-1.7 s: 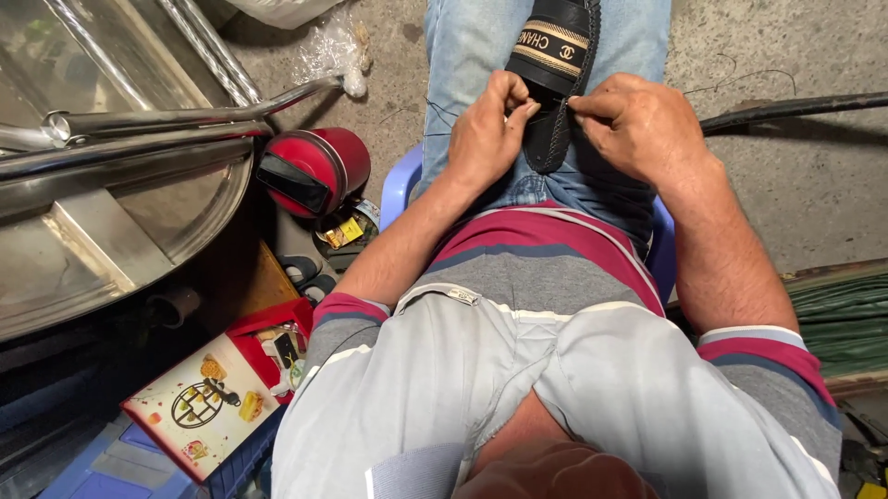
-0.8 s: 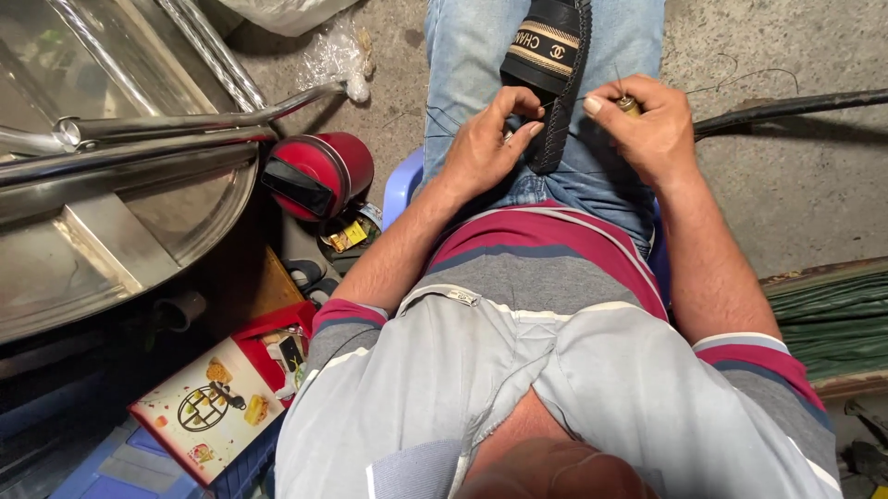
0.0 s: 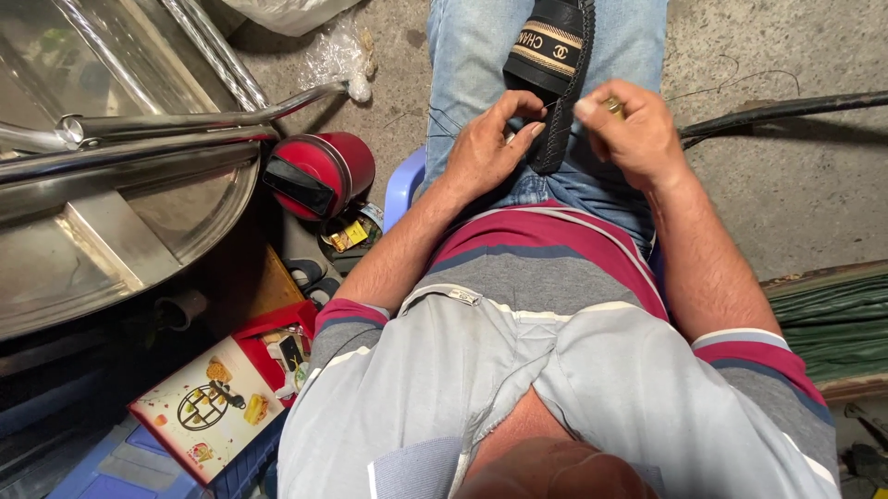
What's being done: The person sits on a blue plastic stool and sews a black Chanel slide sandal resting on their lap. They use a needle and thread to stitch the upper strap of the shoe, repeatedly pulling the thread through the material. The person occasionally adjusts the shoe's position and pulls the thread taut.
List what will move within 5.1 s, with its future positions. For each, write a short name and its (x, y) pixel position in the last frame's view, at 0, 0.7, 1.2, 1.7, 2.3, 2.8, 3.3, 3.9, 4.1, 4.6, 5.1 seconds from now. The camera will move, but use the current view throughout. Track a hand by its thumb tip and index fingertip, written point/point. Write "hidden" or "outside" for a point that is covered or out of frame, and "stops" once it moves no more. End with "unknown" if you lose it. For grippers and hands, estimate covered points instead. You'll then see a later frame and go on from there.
brass-handled stitching awl: (610, 107) (813, 59) (614, 105) (606, 107) (584, 103) (576, 105) (574, 98) (573, 100) (574, 100) (633, 103) (613, 112)
black sewing thread: (566, 107) (556, 104) (537, 151) (554, 108) (470, 120) (440, 110) (446, 116) (516, 117) (525, 112) (596, 91) (565, 108)
left hand: (539, 129)/(538, 111) (529, 112)/(537, 105) (523, 171)/(538, 179) (536, 117)/(549, 109) (425, 76)/(436, 75) (533, 124)/(536, 103) (559, 112)/(564, 102) (524, 129)/(523, 130) (540, 111)/(552, 100) (557, 103)/(580, 66) (534, 124)/(527, 108)
right hand: (581, 103)/(592, 119) (849, 18)/(835, 21) (594, 107)/(595, 100) (586, 103)/(583, 96) (589, 121)/(575, 98) (601, 120)/(575, 99) (593, 108)/(574, 91) (579, 110)/(572, 94) (579, 109)/(573, 97) (647, 119)/(620, 88) (590, 110)/(596, 118)

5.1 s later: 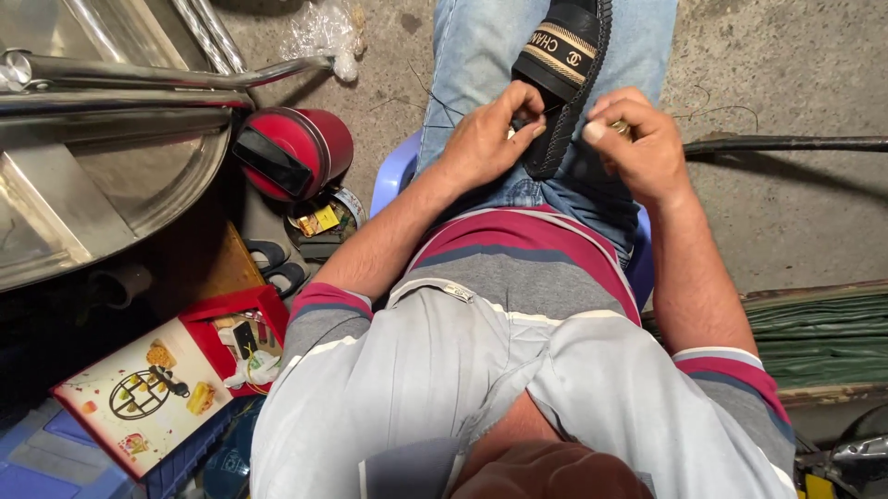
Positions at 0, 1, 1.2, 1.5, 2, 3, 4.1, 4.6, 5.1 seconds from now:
brass-handled stitching awl: (617, 126) (613, 105) (629, 113) (624, 117) (615, 147) (589, 105) (585, 94) (581, 103) (583, 105)
black sewing thread: (572, 116) (562, 113) (542, 154) (576, 117) (576, 144) (471, 91) (455, 98) (527, 119) (454, 116)
left hand: (539, 128)/(535, 111) (535, 131)/(543, 130) (531, 168)/(546, 180) (557, 128)/(557, 116) (563, 145)/(570, 101) (566, 122)/(567, 109) (566, 115)/(569, 105) (545, 116)/(560, 105) (554, 114)/(546, 110)
right hand: (596, 122)/(600, 129) (608, 104)/(609, 90) (603, 108)/(603, 103) (599, 113)/(592, 107) (586, 149)/(590, 147) (610, 126)/(591, 100) (589, 106)/(593, 98) (581, 111)/(581, 98) (583, 112)/(583, 99)

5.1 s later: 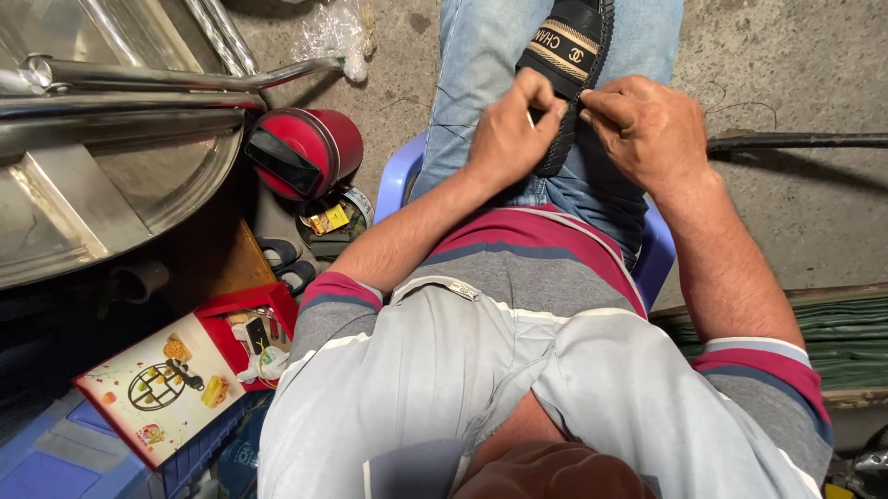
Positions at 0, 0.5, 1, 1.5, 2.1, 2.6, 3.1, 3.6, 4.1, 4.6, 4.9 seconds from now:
brass-handled stitching awl: (586, 100) (587, 101) (583, 97) (584, 100) (635, 116) (626, 120) (652, 137) (635, 108) (619, 95) (592, 110) (877, 59)
black sewing thread: (455, 114) (460, 106) (458, 104) (457, 107) (603, 104) (595, 109) (604, 127) (595, 97) (582, 93) (558, 114) (611, 158)
left hand: (555, 109)/(546, 106) (551, 108)/(536, 97) (539, 98)/(522, 99) (548, 110)/(541, 112) (561, 90)/(577, 52) (549, 96)/(565, 57) (562, 117)/(570, 60) (583, 96)/(570, 61) (543, 137)/(547, 75) (543, 98)/(544, 81) (522, 121)/(539, 109)
right hand: (585, 107)/(585, 94) (590, 108)/(587, 93) (581, 102)/(586, 91) (582, 104)/(586, 92) (650, 137)/(633, 105) (596, 120)/(601, 112) (611, 149)/(627, 143) (602, 100)/(606, 101) (593, 97)/(592, 104) (570, 105)/(570, 100) (863, 24)/(870, 24)

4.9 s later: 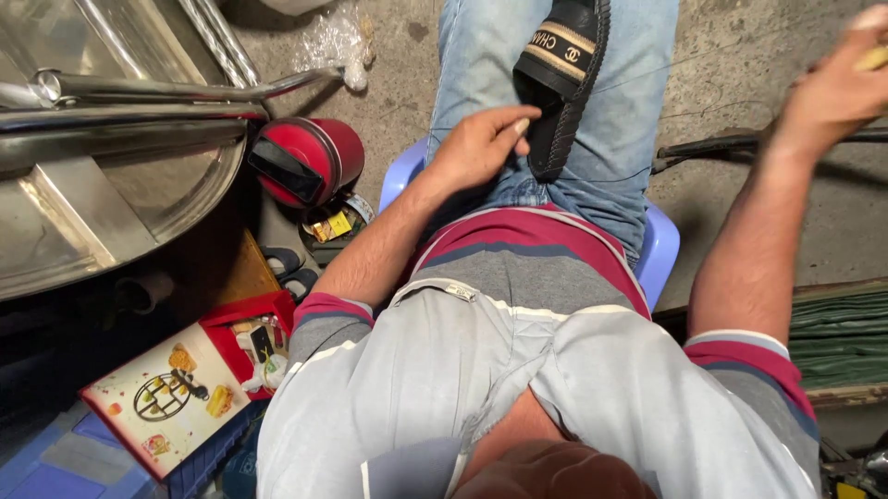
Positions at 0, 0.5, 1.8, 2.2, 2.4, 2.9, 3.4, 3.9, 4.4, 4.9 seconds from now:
brass-handled stitching awl: (870, 60) (626, 99) (628, 92) (587, 98) (588, 97) (588, 97) (589, 98) (593, 100) (657, 120) (602, 100)
black sewing thread: (610, 159) (548, 142) (484, 114) (542, 107) (543, 106) (453, 127) (543, 107) (568, 100) (616, 107) (588, 98)
left hand: (522, 124)/(538, 112) (528, 157)/(537, 173) (427, 100)/(424, 108) (552, 111)/(548, 98) (562, 101)/(560, 103) (566, 114)/(570, 105) (539, 107)/(547, 96) (548, 114)/(561, 88) (582, 109)/(583, 105) (570, 127)/(569, 118)
right hand: (855, 25)/(861, 25) (600, 96)/(604, 100) (625, 110)/(621, 74) (604, 116)/(590, 94) (609, 117)/(590, 91) (584, 99)/(589, 90) (590, 108)/(589, 91) (615, 123)/(590, 93) (611, 145)/(624, 60) (592, 107)/(620, 103)

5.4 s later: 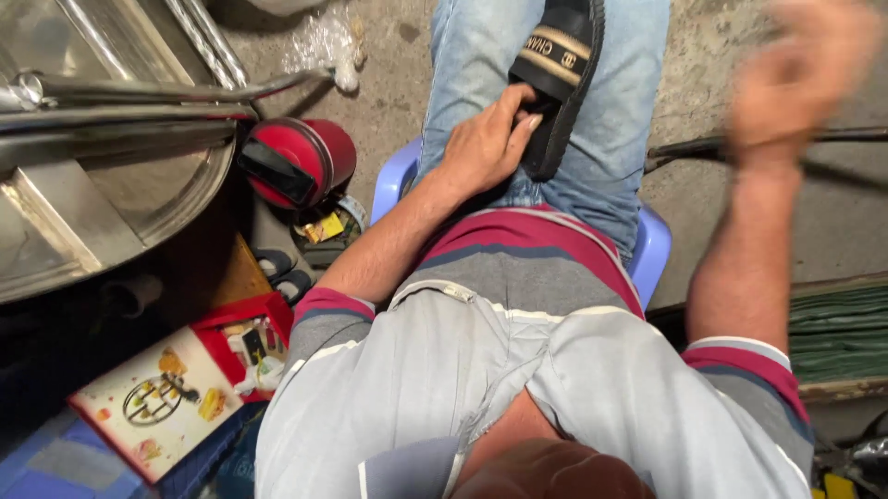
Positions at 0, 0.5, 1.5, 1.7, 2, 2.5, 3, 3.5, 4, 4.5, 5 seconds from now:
brass-handled stitching awl: (605, 103) (617, 107) (591, 99) (586, 96) (590, 93) (590, 95) (583, 89) (589, 95) (596, 94) (629, 88) (654, 122)
black sewing thread: (645, 97) (567, 134) (504, 101) (450, 119) (451, 116) (452, 119) (450, 126) (524, 124) (543, 100) (605, 86) (610, 102)
left hand: (534, 121)/(531, 97) (537, 150)/(565, 125) (490, 100)/(492, 87) (544, 117)/(545, 98) (571, 108)/(576, 102) (563, 110)/(568, 104) (558, 107)/(562, 99) (522, 135)/(525, 132) (545, 102)/(526, 96) (541, 109)/(589, 68) (579, 111)/(581, 97)
right hand: (802, 39)/(775, 13) (592, 104)/(592, 101) (610, 123)/(593, 95) (611, 116)/(589, 93) (609, 118)/(596, 86) (610, 107)/(588, 92) (582, 93)/(594, 91) (593, 104)/(590, 89) (591, 103)/(589, 89) (651, 115)/(626, 81) (617, 142)/(624, 68)

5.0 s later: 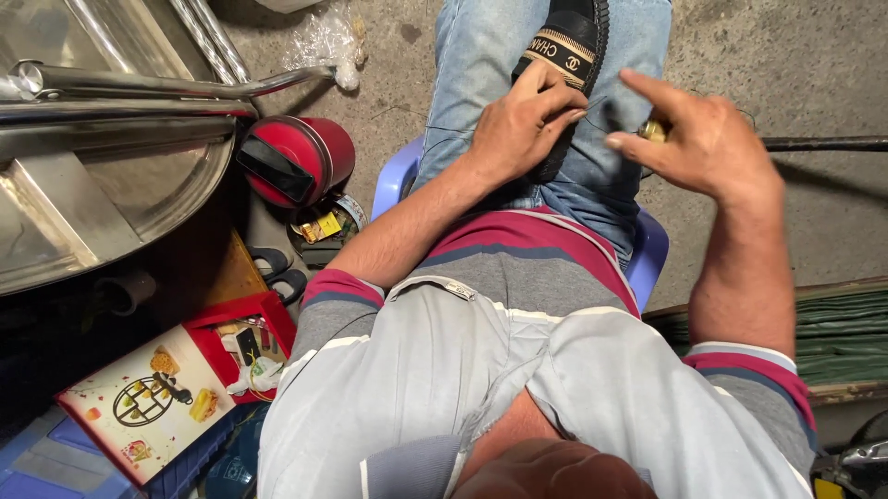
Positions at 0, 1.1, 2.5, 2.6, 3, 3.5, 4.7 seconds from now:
black Chanel slide sandal: (563, 73) (562, 77) (559, 78) (554, 74) (566, 70) outside (499, 58)
brass-handled stitching awl: (652, 129) (798, 87) (619, 108) (617, 102) outside outside (577, 138)
black sewing thread: (610, 108) (649, 91) (566, 103) (566, 107) (507, 125) (378, 86) hidden
left hand: (580, 115)/(583, 102) (535, 116)/(533, 88) (530, 113)/(537, 118) (532, 115)/(538, 102) (446, 111)/(473, 129) (346, 83)/(322, 59) (450, 93)/(473, 89)
right hand: (616, 147)/(624, 75) (798, 64)/(796, 40) (591, 101)/(596, 106) (588, 104)/(593, 97) outside outside (545, 135)/(547, 130)

